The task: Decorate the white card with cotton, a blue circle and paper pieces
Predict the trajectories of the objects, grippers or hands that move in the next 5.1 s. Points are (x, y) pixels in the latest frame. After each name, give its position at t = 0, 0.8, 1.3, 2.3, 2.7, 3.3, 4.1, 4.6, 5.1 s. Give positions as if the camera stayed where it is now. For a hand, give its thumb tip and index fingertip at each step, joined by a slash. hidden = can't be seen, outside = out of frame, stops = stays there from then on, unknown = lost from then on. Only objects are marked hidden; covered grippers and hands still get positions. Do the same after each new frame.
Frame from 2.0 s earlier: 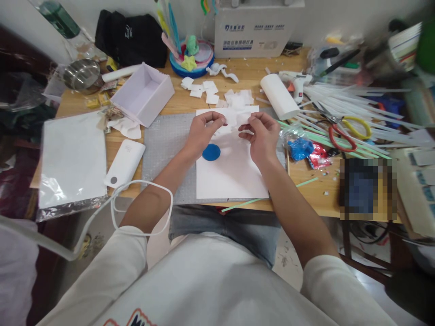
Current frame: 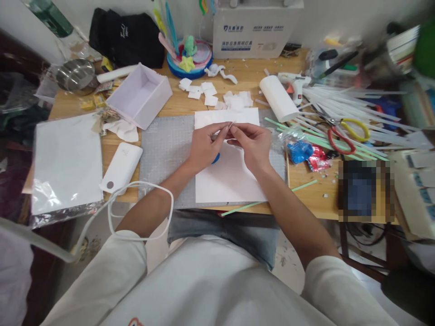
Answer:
small white tissue square: (230, 128) (231, 127) (231, 128) (230, 129) (230, 129) (228, 130) (230, 127) (232, 130) (246, 123)
left hand: (230, 128)/(234, 125) (229, 131)/(235, 125) (230, 131)/(234, 126) (231, 135)/(237, 127) (231, 131)/(234, 127) (229, 129)/(232, 131) (227, 126)/(228, 131) (227, 124)/(226, 132) (218, 115)/(219, 123)
right hand: (230, 126)/(230, 127) (230, 127)/(231, 128) (230, 128)/(230, 129) (230, 127)/(231, 130) (229, 127)/(231, 131) (228, 130)/(228, 132) (227, 128)/(230, 126) (235, 124)/(232, 128) (251, 113)/(248, 121)

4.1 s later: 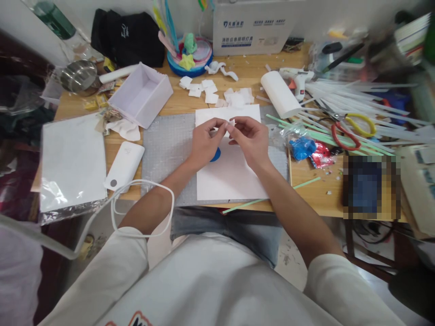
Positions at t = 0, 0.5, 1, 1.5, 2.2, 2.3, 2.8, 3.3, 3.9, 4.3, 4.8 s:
small white tissue square: (230, 124) (233, 128) (247, 120) (254, 117) (236, 122) (233, 122) (232, 126) (232, 126) stops
thin white tissue layer: hidden hidden (227, 119) (237, 96) (235, 97) (235, 97) hidden hidden hidden hidden hidden
left hand: (228, 123)/(229, 129) (227, 122)/(226, 129) (218, 112)/(220, 121) (230, 96)/(233, 100) (234, 121)/(232, 125) (230, 121)/(228, 126) (229, 124)/(226, 115) (227, 121)/(222, 116) (230, 123)/(235, 122) stops
right hand: (228, 125)/(230, 123) (236, 121)/(233, 126) (252, 110)/(249, 118) (258, 106)/(253, 117) (232, 122)/(234, 121) (230, 124)/(233, 121) (233, 120)/(234, 127) (231, 123)/(233, 128) (234, 121)/(233, 124) (232, 122)/(234, 124) (231, 125)/(234, 124)

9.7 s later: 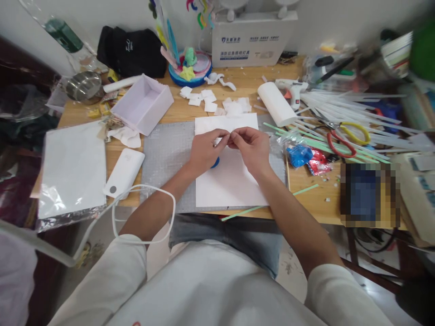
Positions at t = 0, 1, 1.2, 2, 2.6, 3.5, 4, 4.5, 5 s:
right hand: (229, 133)/(231, 136) (229, 132)/(232, 137) (230, 130)/(232, 136) (230, 130)/(233, 135) (229, 132)/(232, 136) (236, 126)/(236, 131) (232, 132)/(233, 135) stops

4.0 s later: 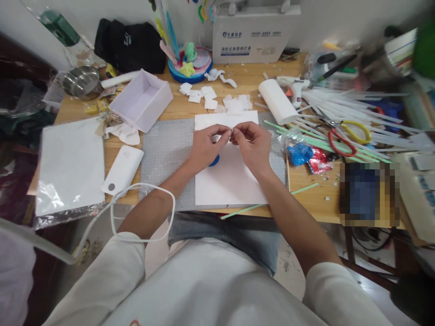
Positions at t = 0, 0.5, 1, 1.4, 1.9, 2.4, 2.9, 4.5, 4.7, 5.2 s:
small white tissue square: (231, 131) (229, 132) (228, 133) (231, 132) (230, 132) (226, 131) (222, 128) (207, 132) (208, 130) (219, 133)
thin white tissue layer: hidden hidden hidden hidden hidden (236, 129) (237, 126) hidden (239, 103) (239, 103)
left hand: (231, 132)/(232, 135) (228, 130)/(229, 136) (228, 131)/(230, 135) (228, 130)/(230, 135) (229, 132)/(230, 136) (226, 129)/(226, 134) (223, 125)/(223, 132) (205, 108)/(220, 117) (205, 109)/(217, 113) (212, 110)/(230, 108)
right hand: (232, 129)/(234, 132) (232, 131)/(231, 134) (230, 130)/(232, 133) (234, 125)/(235, 132) (233, 128)/(233, 134) (241, 121)/(242, 129) (245, 118)/(246, 125) unknown

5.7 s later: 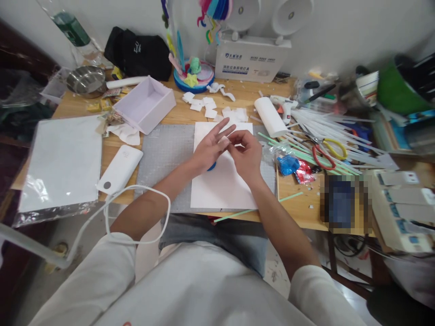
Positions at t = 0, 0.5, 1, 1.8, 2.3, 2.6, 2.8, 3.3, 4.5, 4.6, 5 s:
left hand: (233, 139)/(232, 122) (233, 139)/(232, 141) (231, 133)/(230, 138) (233, 137)/(230, 137) (232, 137)/(227, 141) (232, 139)/(228, 141) (231, 137)/(225, 141) (222, 140)/(216, 135) (232, 142)/(227, 143) stops
right hand: (226, 142)/(230, 140) (233, 136)/(236, 135) (236, 133)/(237, 135) (234, 132)/(233, 136) (231, 138)/(235, 135) (227, 139)/(230, 139) (233, 137)/(234, 139) (235, 136)/(235, 137) (235, 141)/(229, 138) (234, 141)/(229, 139) (230, 140)/(228, 139)

